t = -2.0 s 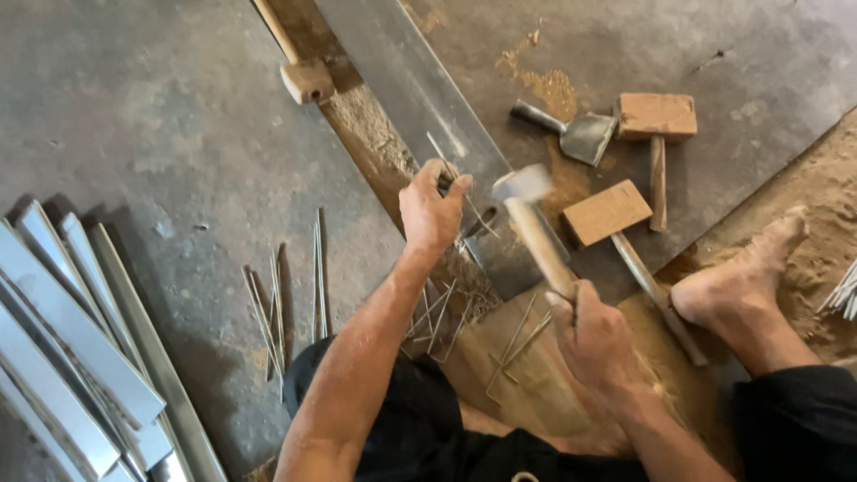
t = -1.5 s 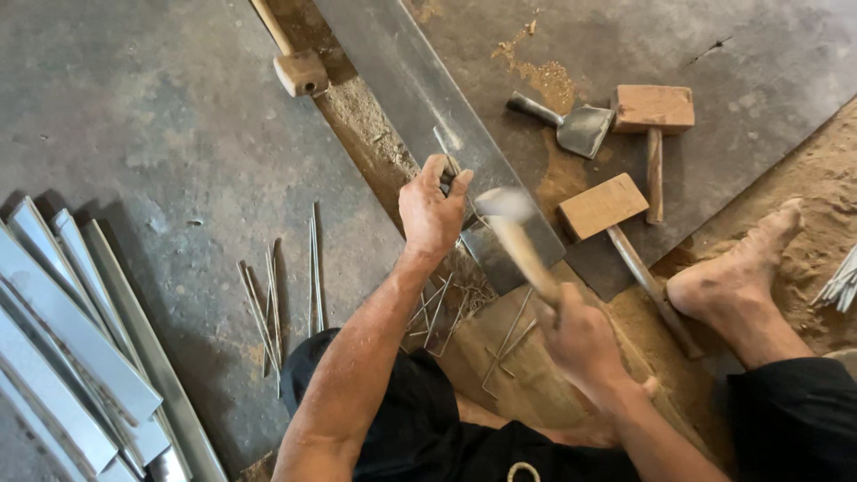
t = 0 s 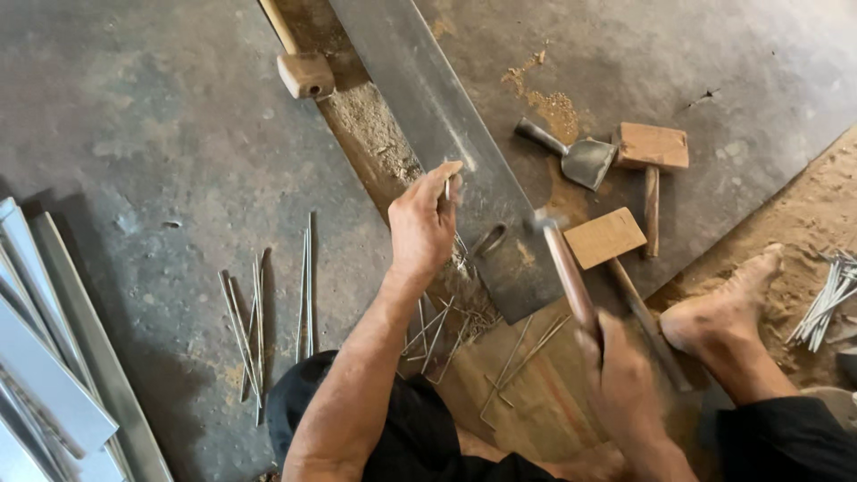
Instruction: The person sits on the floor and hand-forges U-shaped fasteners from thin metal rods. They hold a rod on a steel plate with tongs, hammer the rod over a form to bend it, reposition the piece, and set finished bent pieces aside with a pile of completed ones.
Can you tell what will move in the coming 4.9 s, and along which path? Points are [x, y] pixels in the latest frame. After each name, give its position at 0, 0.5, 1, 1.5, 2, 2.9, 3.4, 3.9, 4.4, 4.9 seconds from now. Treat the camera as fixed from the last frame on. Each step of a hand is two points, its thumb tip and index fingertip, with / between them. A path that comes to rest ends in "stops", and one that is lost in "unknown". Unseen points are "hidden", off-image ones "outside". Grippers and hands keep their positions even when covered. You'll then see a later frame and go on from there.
metal hammer with wooden handle: [570, 277] [537, 300] [558, 339] [548, 296] [528, 278] [604, 300] [526, 269] [577, 286] [564, 307] [561, 300]
thin metal rod: [449, 205] [417, 180] [469, 216] [468, 215] [465, 209] [474, 210] [475, 204] [468, 197] [417, 308] hidden
left hand: [457, 184]/[457, 161] [432, 190]/[408, 162] [468, 196]/[464, 187] [468, 195]/[458, 196] [471, 196]/[453, 194] [479, 195]/[460, 193] [486, 194]/[468, 191] [478, 196]/[473, 187] [425, 317]/[415, 297] [245, 322]/[230, 327]
right hand: [582, 336]/[596, 313] [558, 359]/[568, 332] [579, 391]/[583, 411] [563, 348]/[568, 351] [541, 327]/[548, 332] [580, 316]/[580, 314] [538, 323]/[557, 324] [571, 338]/[585, 326] [566, 361]/[581, 362] [560, 351]/[577, 362]

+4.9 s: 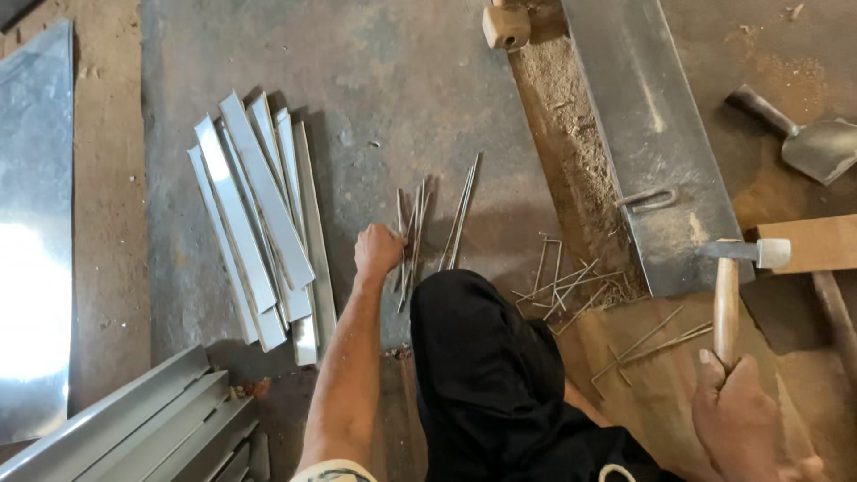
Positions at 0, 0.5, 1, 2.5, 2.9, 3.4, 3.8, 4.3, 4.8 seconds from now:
metal hammer with wooden handle: [726, 305] [712, 308] [697, 309] [706, 252] [724, 256] [690, 267] [679, 259] [701, 313] [702, 308]
thin metal rod: hidden [401, 198] [469, 165] [631, 154] [636, 150] [644, 149] [646, 141] [635, 138] [604, 159]
left hand: [403, 238]/[392, 239] [400, 205]/[398, 209] [467, 164]/[471, 148] [641, 151]/[632, 155] [645, 147]/[637, 152] [656, 155]/[644, 153] [658, 152]/[646, 149] [604, 155]/[643, 155] [605, 152]/[605, 151]
right hand: [705, 358]/[723, 379] [696, 359]/[713, 371] [690, 364]/[704, 368] [702, 310]/[716, 314] [705, 307]/[720, 311] [694, 311]/[708, 318] [678, 313]/[691, 321] [687, 365]/[701, 377] [688, 361]/[712, 361]

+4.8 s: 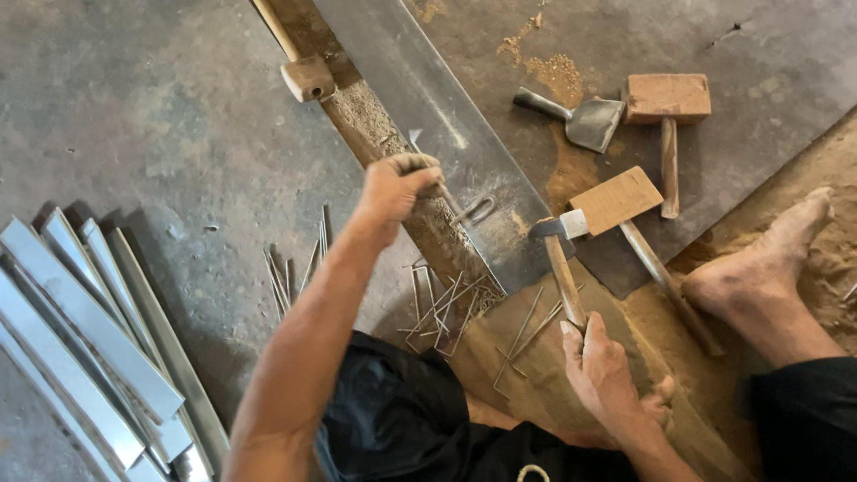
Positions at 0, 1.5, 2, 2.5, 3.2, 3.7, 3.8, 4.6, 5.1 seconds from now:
metal hammer with wooden handle: [564, 278] [521, 247] [562, 243] [548, 244] [532, 232] [559, 232] [536, 243] [568, 267] [578, 260]
thin metal rod: [435, 179] [456, 169] [464, 178] [463, 173] [466, 165] [464, 167] [464, 166] [449, 279] hidden
left hand: [434, 174]/[434, 172] [455, 156]/[454, 159] [460, 161]/[455, 166] [460, 153]/[458, 156] [462, 146]/[462, 151] [462, 152]/[454, 157] [463, 152]/[457, 156] [453, 256]/[443, 246] [297, 281]/[291, 281]
right hand: [569, 330]/[587, 321] [539, 293]/[554, 287] [566, 296]/[575, 303] [565, 297]/[570, 302] [543, 282]/[561, 282] [557, 281]/[570, 277] [548, 282]/[563, 279] [578, 320]/[587, 316] [585, 310]/[602, 315]

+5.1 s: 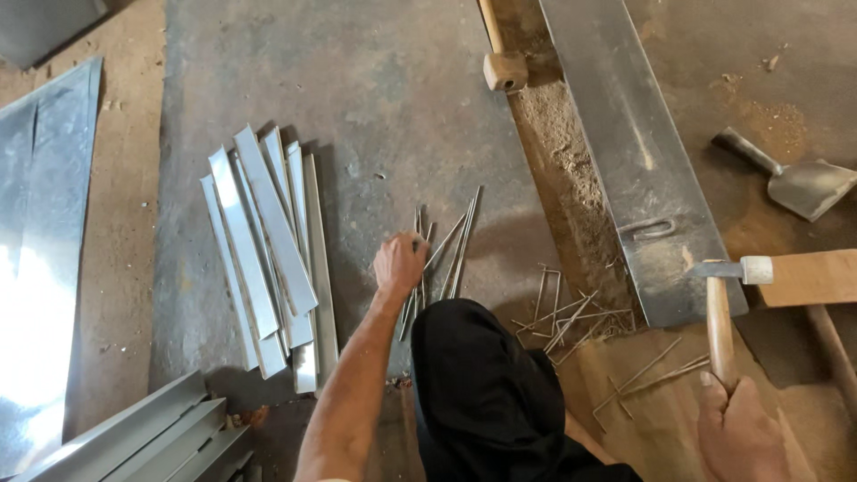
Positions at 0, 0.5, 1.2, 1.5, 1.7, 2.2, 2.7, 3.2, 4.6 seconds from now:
metal hammer with wooden handle: [720, 328] [719, 326] [722, 284] [730, 275] [732, 271] [715, 304] [723, 311] [694, 309] [750, 327]
thin metal rod: hidden hidden [379, 203] [455, 205] [536, 203] [606, 259] [599, 203] [611, 209] [623, 203]
left hand: [428, 245]/[422, 243] [419, 250]/[412, 245] [393, 208]/[397, 204] [451, 196]/[453, 195] [538, 196]/[546, 188] [628, 243]/[613, 226] [603, 195]/[603, 196] [616, 200]/[611, 204] [632, 198]/[622, 194]
right hand: [711, 383]/[729, 397] [710, 383]/[729, 398] [724, 339]/[749, 359] [746, 321]/[759, 325] [737, 314]/[756, 335] [720, 361]/[743, 372] [728, 370]/[750, 384] [703, 360]/[724, 370] [721, 354]/[743, 362]

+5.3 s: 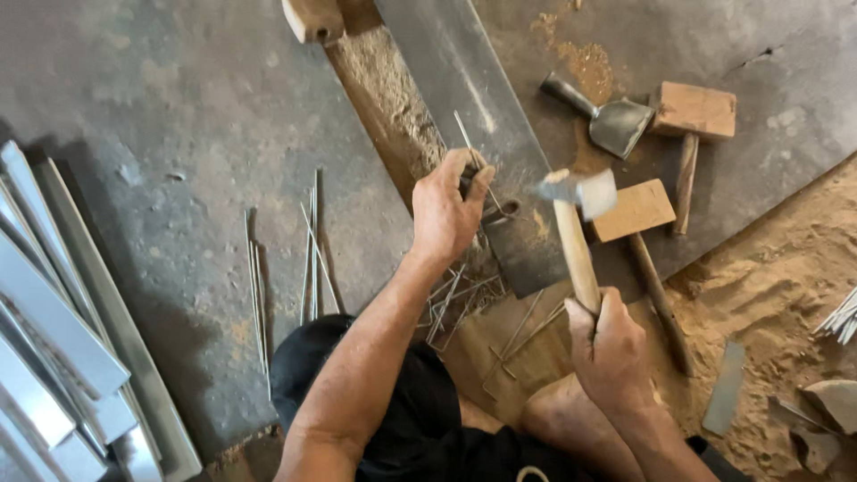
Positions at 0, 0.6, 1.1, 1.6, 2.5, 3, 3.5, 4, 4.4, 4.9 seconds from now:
metal hammer with wooden handle: [576, 252] [561, 264] [544, 255] [580, 252] [580, 276] [582, 278] [563, 262] [549, 265] [567, 259] [605, 287]
thin metal rod: [477, 165] [479, 173] [481, 161] [470, 159] [424, 144] [466, 185] [472, 175] [476, 179] stops
left hand: [491, 168]/[477, 167] [485, 170]/[480, 172] [494, 164]/[485, 163] [484, 159]/[477, 156] [434, 146]/[436, 144] [471, 175]/[466, 178] [475, 165]/[470, 164] [481, 168]/[474, 168] stops
right hand: [571, 300]/[585, 301] [563, 315]/[580, 328] [557, 310]/[570, 310] [583, 307]/[592, 302] [585, 333]/[607, 316] [588, 330]/[611, 309] [574, 317]/[587, 319] [562, 323]/[578, 327] [576, 319]/[587, 310] [588, 318]/[594, 308]

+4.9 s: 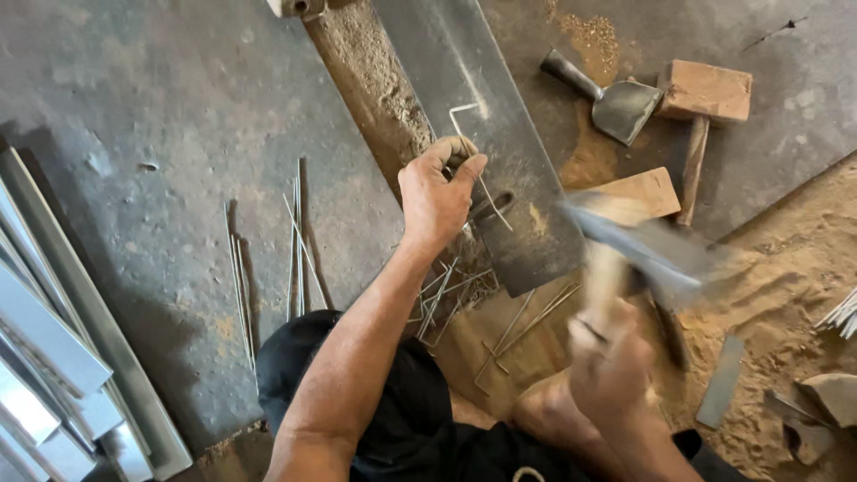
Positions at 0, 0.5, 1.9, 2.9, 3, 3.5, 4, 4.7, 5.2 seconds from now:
metal hammer with wooden handle: [603, 285] [546, 246] [552, 253] [575, 270] [574, 268] [569, 271] [566, 269] [576, 261] [544, 255]
thin metal rod: [305, 250] [305, 250] [305, 250] [305, 250] [305, 250] [293, 216] [281, 179] [456, 167] [461, 159]
left hand: [479, 157]/[470, 160] [486, 161]/[476, 160] [485, 154]/[476, 154] [342, 209]/[336, 204] [286, 225]/[279, 227] [301, 244]/[286, 246] [299, 200]/[285, 175] [460, 164]/[454, 158] [469, 151]/[460, 157]
right hand: [583, 317]/[590, 305] [556, 302]/[578, 303] [550, 312]/[568, 317] [580, 318]/[569, 340] [575, 315]/[567, 340] [571, 314]/[563, 340] [566, 314]/[558, 337] [577, 317]/[581, 325] [557, 308]/[570, 305]

